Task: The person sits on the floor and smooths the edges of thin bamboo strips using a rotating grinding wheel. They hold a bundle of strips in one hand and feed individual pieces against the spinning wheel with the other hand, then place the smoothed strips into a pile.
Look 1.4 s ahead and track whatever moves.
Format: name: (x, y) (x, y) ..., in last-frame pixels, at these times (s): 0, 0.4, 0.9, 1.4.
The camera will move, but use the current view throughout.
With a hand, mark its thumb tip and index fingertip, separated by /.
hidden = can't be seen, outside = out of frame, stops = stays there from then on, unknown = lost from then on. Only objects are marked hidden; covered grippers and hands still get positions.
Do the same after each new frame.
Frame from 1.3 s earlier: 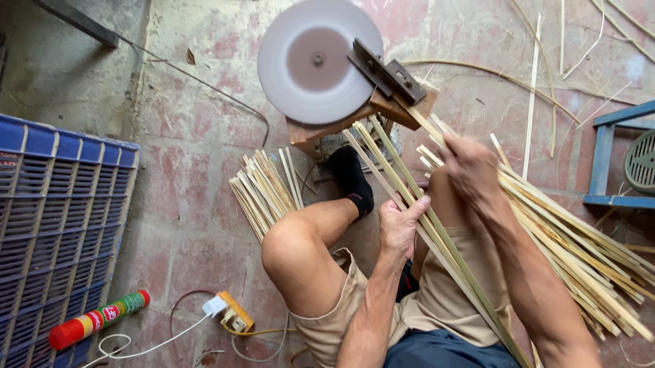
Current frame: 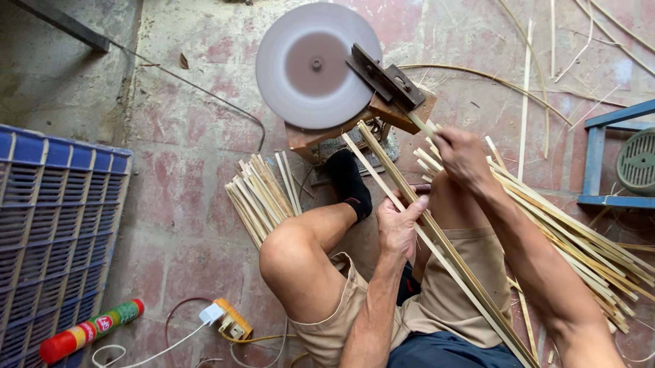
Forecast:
single thin bamboo strip: (473, 172) (519, 205) (495, 209) (469, 172)
right hand: (439, 140)/(437, 141) (501, 184)/(498, 175) (473, 193)/(469, 194) (429, 127)/(429, 135)

